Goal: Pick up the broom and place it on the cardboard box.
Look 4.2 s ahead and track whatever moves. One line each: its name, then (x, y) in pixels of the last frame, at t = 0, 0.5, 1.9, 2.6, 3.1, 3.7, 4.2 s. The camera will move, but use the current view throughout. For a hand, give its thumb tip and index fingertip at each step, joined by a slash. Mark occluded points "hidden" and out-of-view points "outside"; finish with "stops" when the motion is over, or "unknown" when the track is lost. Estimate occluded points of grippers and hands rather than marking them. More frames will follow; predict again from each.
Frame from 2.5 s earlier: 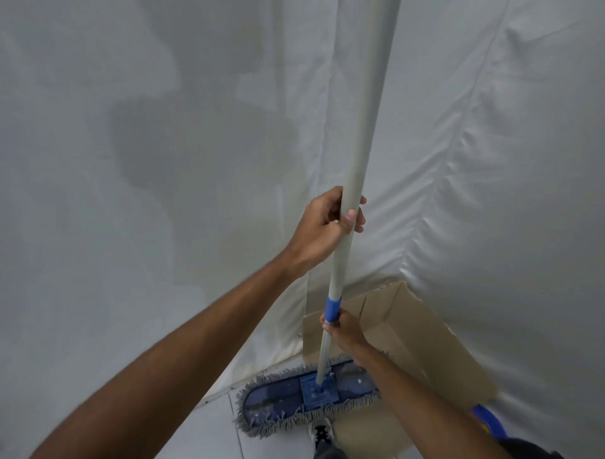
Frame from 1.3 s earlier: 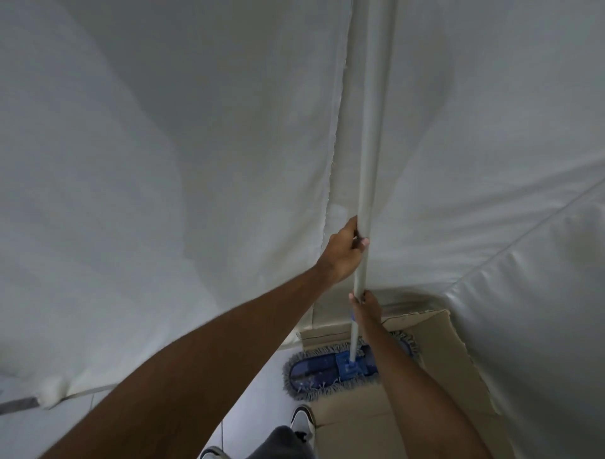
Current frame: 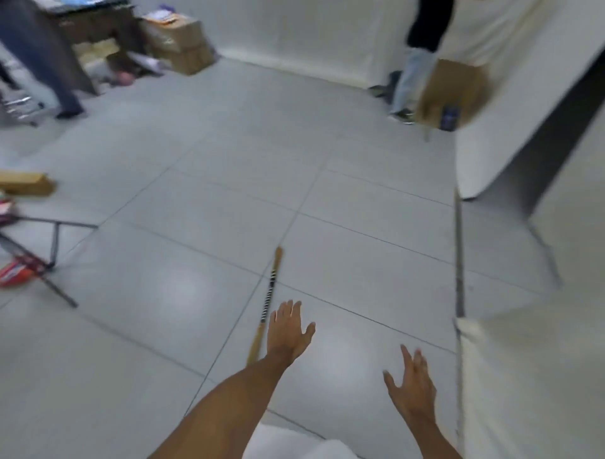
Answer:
straw broom with striped handle: (268, 303) (268, 303) (205, 341) outside outside outside outside
left hand: (312, 321)/(297, 300) (233, 283)/(211, 284) (215, 377)/(208, 376) outside outside outside outside
right hand: (387, 373)/(407, 348) (270, 263)/(259, 243) (211, 293)/(199, 304) outside outside outside outside

